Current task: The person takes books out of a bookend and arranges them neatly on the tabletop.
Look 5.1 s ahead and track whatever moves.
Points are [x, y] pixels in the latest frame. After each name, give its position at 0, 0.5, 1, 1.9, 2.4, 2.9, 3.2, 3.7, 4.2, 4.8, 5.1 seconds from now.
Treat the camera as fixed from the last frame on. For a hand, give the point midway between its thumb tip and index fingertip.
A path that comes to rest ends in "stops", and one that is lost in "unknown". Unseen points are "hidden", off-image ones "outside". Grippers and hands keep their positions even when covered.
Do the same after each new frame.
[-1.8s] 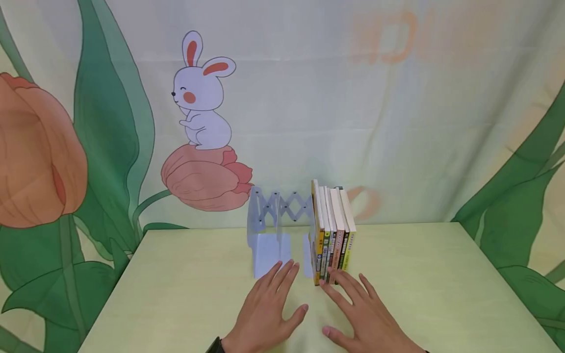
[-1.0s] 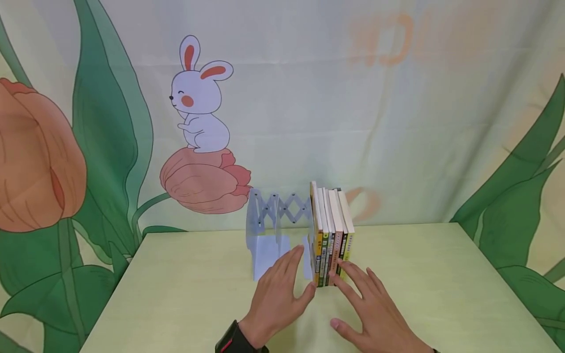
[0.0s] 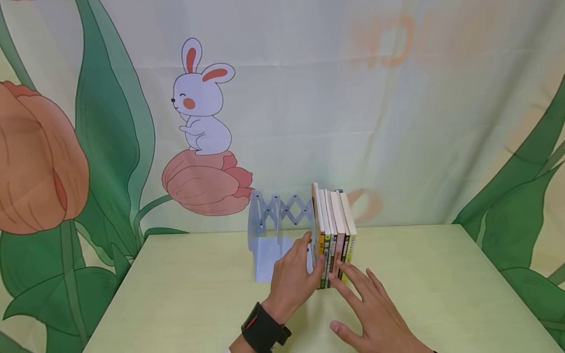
left hand: [307, 236] [309, 228] [310, 226] [308, 227] [308, 226] [308, 227] [308, 228] [309, 229] [308, 226] stops

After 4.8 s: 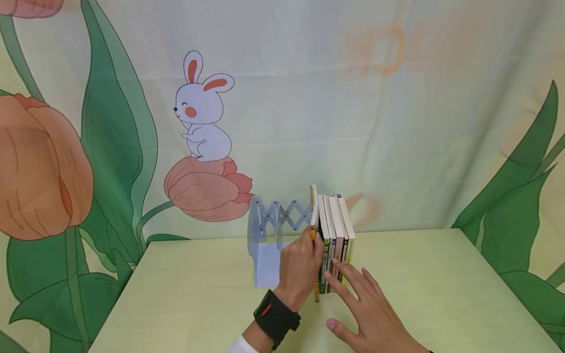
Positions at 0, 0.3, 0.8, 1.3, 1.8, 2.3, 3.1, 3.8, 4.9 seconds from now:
blue geography book with yellow spine: [315, 237] [315, 236] [315, 234] [314, 233] [314, 229] [313, 227] [308, 224] [300, 226] [282, 248]
left hand: [309, 229] [309, 227] [309, 225] [307, 224] [306, 222] [305, 219] [299, 226] [285, 232] [251, 247]

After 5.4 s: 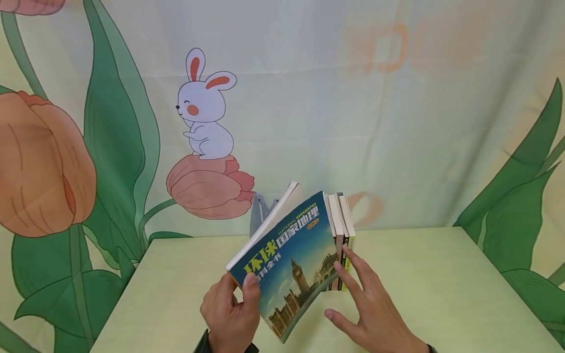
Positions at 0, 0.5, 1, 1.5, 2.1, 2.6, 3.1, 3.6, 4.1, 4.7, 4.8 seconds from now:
blue geography book with yellow spine: [287, 263] [291, 282] [297, 292] [300, 296] [298, 295] [298, 298] [299, 299] [299, 299] [304, 297] stops
left hand: [248, 258] [248, 266] [256, 272] [258, 270] [253, 265] [254, 261] [255, 258] [251, 256] [259, 269] [263, 274] [263, 275]
right hand: [318, 273] [321, 268] [323, 259] [324, 258] [329, 261] [324, 262] [326, 265] stops

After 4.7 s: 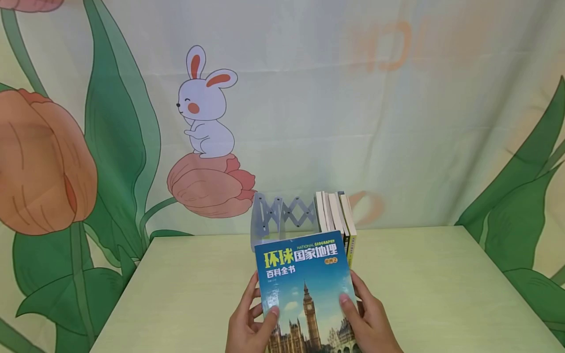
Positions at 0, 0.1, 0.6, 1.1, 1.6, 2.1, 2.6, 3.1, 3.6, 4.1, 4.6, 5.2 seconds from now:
blue geography book with yellow spine: [306, 299] [306, 300] [308, 306] [309, 311] [309, 318] [309, 325] [309, 329] [310, 331] stops
left hand: [264, 273] [264, 274] [266, 276] [269, 280] [269, 289] [270, 298] [271, 304] [272, 308] [272, 313] stops
right hand: [329, 266] [328, 266] [328, 273] [329, 280] [327, 289] [327, 296] [327, 303] [326, 308] [326, 312] [326, 314] stops

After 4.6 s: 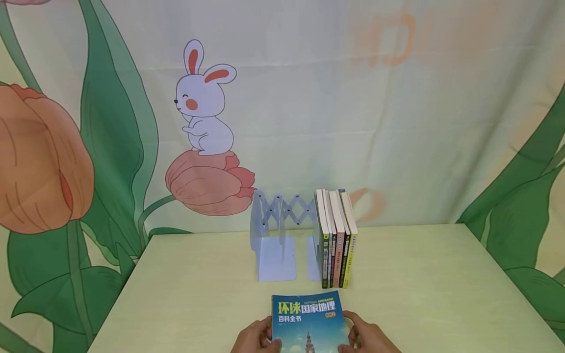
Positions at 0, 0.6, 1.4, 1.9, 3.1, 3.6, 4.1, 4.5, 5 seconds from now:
left hand: [273, 312] [269, 313] [272, 308] [284, 293] [306, 256] [310, 246] [313, 239] [316, 234] [314, 233]
right hand: [326, 313] [328, 316] [325, 305] [320, 298] [329, 288] stops

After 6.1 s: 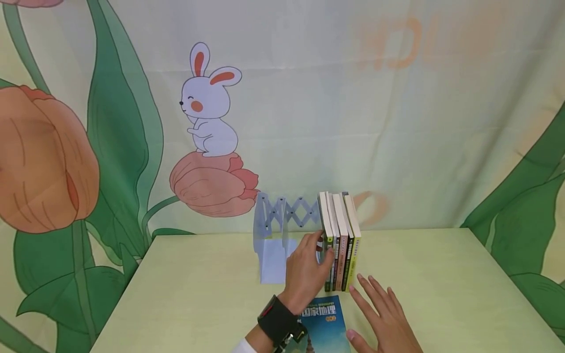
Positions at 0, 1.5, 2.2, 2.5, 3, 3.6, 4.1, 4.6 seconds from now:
book with green spine: [328, 240] [327, 240] [325, 240] [324, 239] [324, 237] [324, 235] [324, 233] [323, 229]

